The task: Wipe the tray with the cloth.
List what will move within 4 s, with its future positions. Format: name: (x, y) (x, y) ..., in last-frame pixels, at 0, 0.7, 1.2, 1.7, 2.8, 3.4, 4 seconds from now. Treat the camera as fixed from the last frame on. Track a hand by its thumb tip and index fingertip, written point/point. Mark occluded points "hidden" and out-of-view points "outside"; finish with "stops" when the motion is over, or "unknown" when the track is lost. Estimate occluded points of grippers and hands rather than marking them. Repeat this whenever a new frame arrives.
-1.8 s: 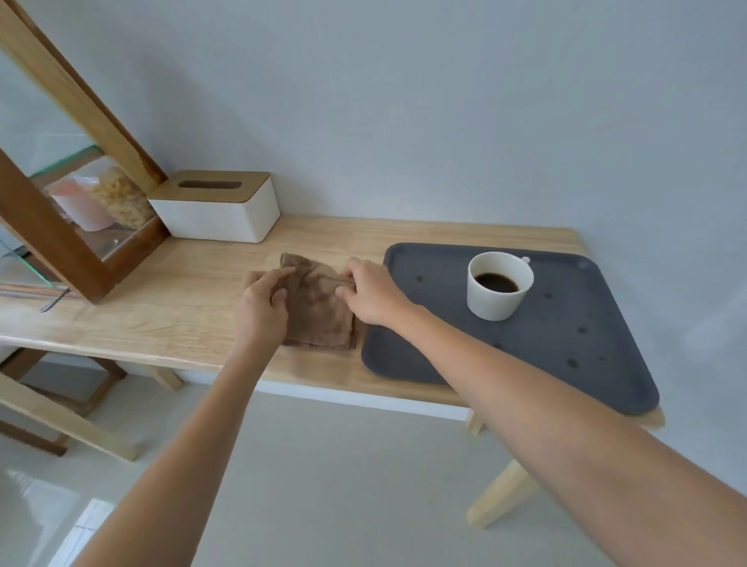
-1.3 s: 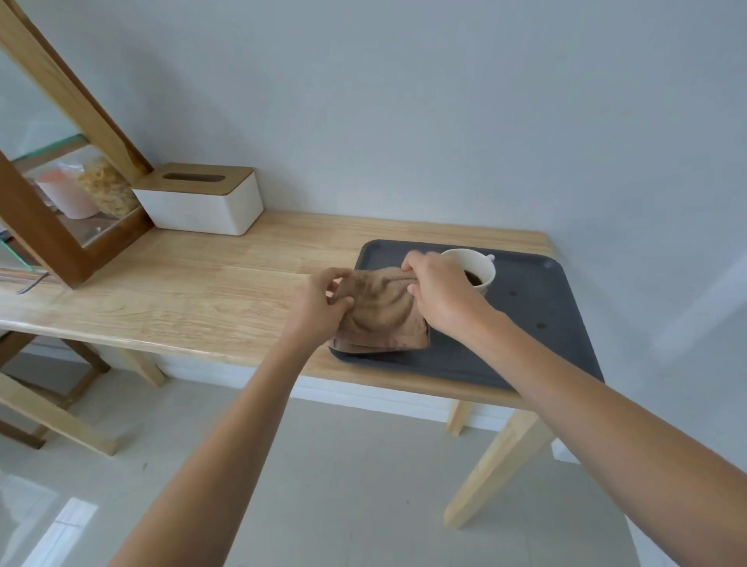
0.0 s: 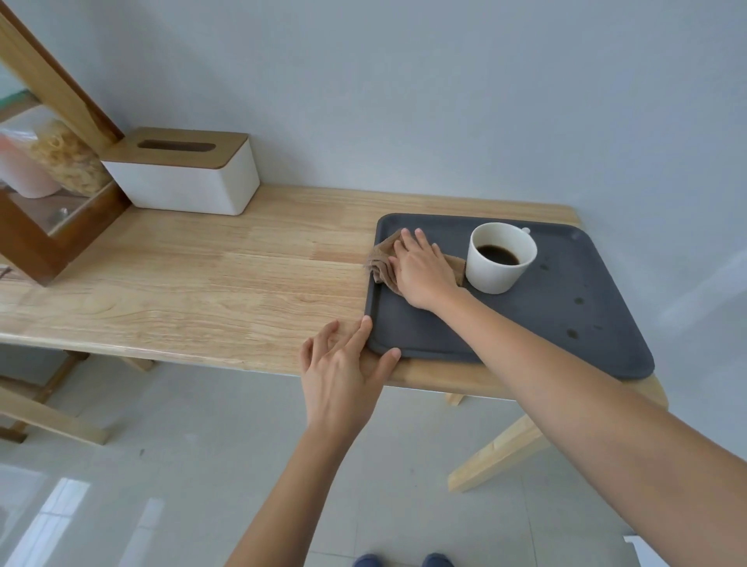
brown cloth: (403, 264) (411, 288) (405, 246) (412, 298) (500, 327) (509, 328) (509, 328)
white coffee cup: (498, 258) (498, 258) (498, 258) (498, 258) (498, 258) (498, 258) (480, 244)
left hand: (394, 348)/(367, 319) (394, 348)/(367, 321) (394, 350)/(367, 322) (394, 349)/(366, 323) (395, 351)/(366, 326) (481, 256)/(449, 221) (480, 251)/(475, 226)
right hand: (392, 255)/(400, 241) (383, 283)/(399, 269) (392, 234)/(410, 217) (392, 289)/(391, 263) (483, 325)/(469, 298) (535, 261)/(552, 232) (500, 253)/(500, 224)

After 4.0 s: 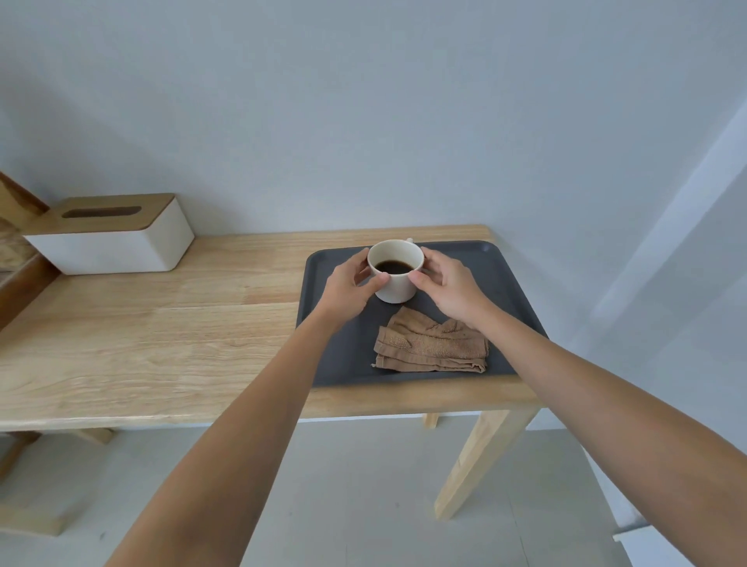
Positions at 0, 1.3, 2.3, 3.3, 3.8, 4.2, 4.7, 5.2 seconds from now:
brown cloth: (430, 345) (421, 347) (423, 288) (467, 288) (457, 290) (444, 279) (449, 301) (422, 289)
white coffee cup: (396, 270) (336, 258) stops
left hand: (389, 277)/(386, 254) (347, 335)/(321, 305) (348, 342)/(327, 313) stops
right hand: (410, 276)/(409, 250) (405, 335)/(390, 312) (406, 286)/(408, 265) (451, 285)/(460, 271) (454, 284)/(456, 274) (434, 275)/(436, 260) (441, 292)/(439, 275) (404, 283)/(390, 266)

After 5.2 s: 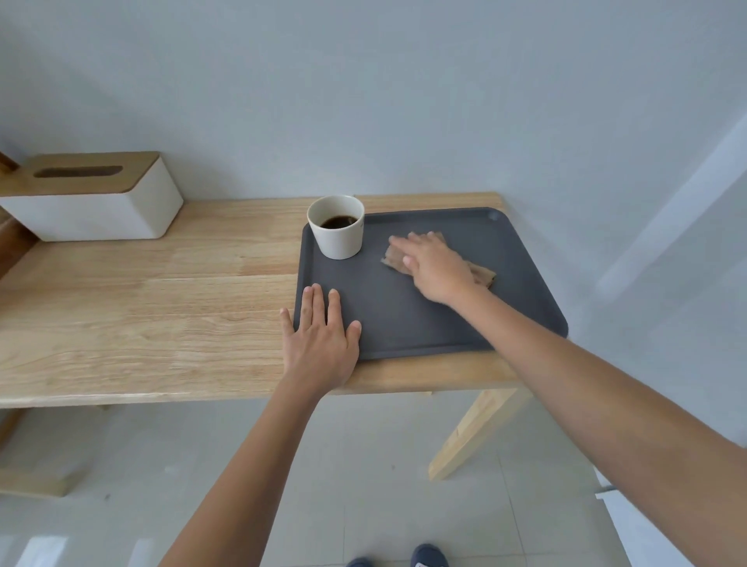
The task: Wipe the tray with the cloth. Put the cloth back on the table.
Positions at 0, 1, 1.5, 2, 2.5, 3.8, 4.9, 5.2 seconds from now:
brown cloth: (427, 261) (425, 297) (474, 249) (434, 279) (472, 257) (453, 304) (328, 249) (195, 297)
left hand: (351, 318)/(330, 288) (350, 318)/(329, 286) (350, 319)/(329, 287) (350, 317)/(330, 286) (348, 319)/(330, 287) (428, 267)/(429, 249) (263, 200)/(262, 205) (136, 237)/(133, 239)
right hand: (410, 255)/(395, 236) (406, 288)/(387, 267) (468, 239)/(459, 219) (418, 274)/(397, 254) (469, 247)/(454, 227) (496, 294)/(500, 303) (388, 183)/(381, 191) (263, 227)/(257, 240)

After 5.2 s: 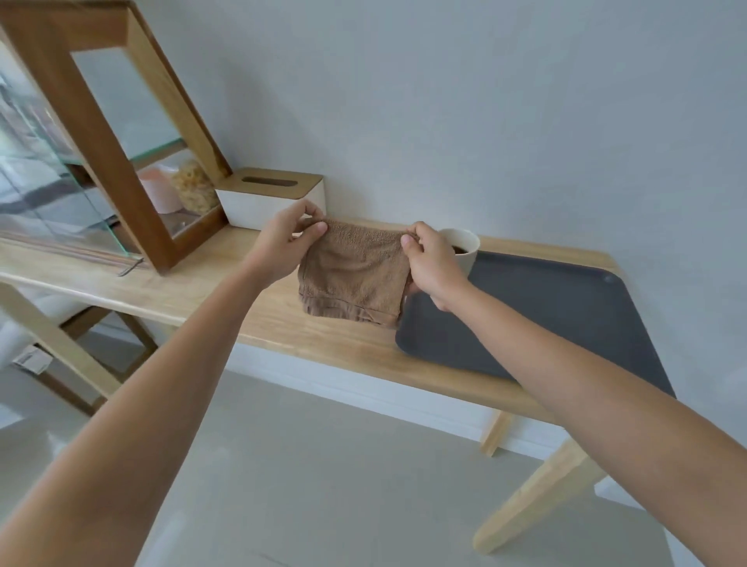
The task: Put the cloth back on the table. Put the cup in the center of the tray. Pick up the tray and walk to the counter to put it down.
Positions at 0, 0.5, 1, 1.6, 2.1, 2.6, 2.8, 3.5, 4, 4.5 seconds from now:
brown cloth: (355, 274) (337, 303) (345, 299) stops
white coffee cup: (461, 249) (461, 249) (461, 249) (454, 254) (476, 263) (532, 288) stops
left hand: (322, 226)/(321, 227) (326, 281)/(329, 259) (356, 281)/(352, 254) (436, 253)/(441, 242) (461, 262)/(458, 248) (516, 285)/(511, 270) (519, 287)/(513, 272) (423, 285)/(419, 270) (422, 290)/(421, 278) (436, 287)/(431, 271)
right hand: (406, 237)/(399, 246) (359, 287)/(367, 272) (380, 284)/(383, 270) (490, 259)/(485, 248) (508, 267)/(494, 257) (570, 295)/(555, 282) (573, 296)/(559, 283) (631, 321)/(639, 312) (645, 331)/(642, 331) (663, 326)/(663, 328)

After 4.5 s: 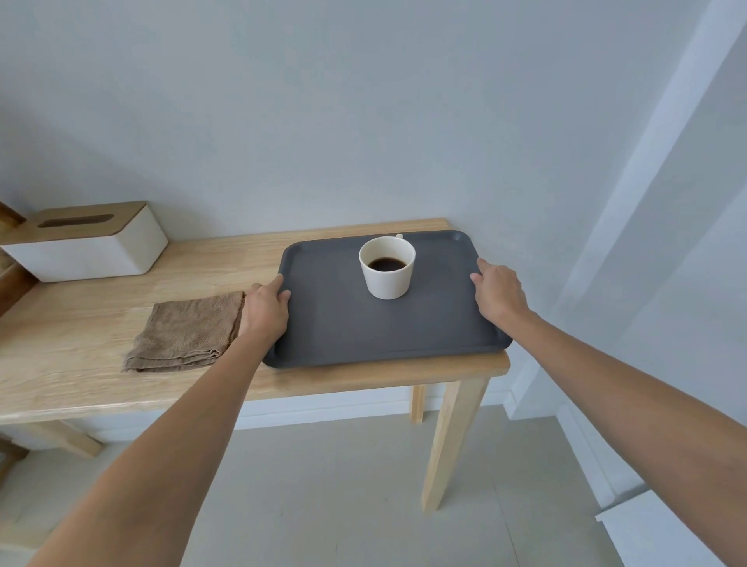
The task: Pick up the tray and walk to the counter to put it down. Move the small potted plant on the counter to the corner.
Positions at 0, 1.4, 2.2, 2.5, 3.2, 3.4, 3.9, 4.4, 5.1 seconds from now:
white coffee cup: (386, 267) outside outside outside outside outside outside outside outside
dark gray tray: (383, 299) outside outside outside outside outside outside outside outside
left hand: (284, 291)/(279, 276) (585, 305)/(586, 295) outside outside outside outside outside outside outside
right hand: (480, 271)/(482, 272) outside outside outside outside outside outside outside outside

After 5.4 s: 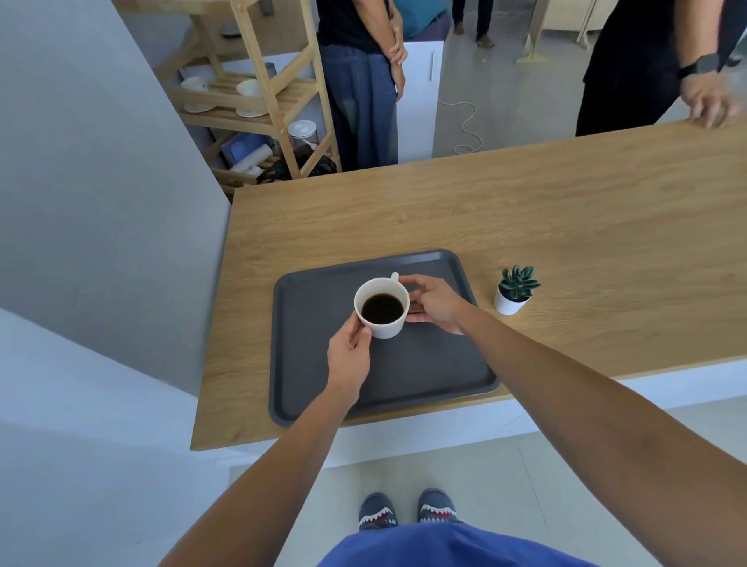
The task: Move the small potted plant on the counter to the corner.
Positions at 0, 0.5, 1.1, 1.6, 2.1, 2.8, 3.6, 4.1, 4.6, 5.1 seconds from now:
small succulent in white pot: (515, 290) (515, 290) (515, 290) (515, 290) (515, 290) (515, 290) (515, 290) (515, 286) (493, 211) (352, 188)
left hand: (366, 329)/(362, 306) (359, 317)/(367, 301) (351, 319)/(356, 302) (353, 317)/(362, 304) (298, 342)/(286, 317) (297, 343)/(287, 325) (473, 329)/(476, 302) (492, 311)/(506, 290) (480, 231)/(492, 209) (344, 211)/(345, 196)
right hand: (416, 300)/(396, 284) (428, 313)/(416, 301) (428, 318)/(425, 296) (421, 324)/(415, 304) (473, 337)/(460, 304) (482, 336)/(470, 299) (537, 319)/(535, 300) (538, 307)/(526, 291) (513, 230)/(497, 218) (373, 202)/(357, 196)

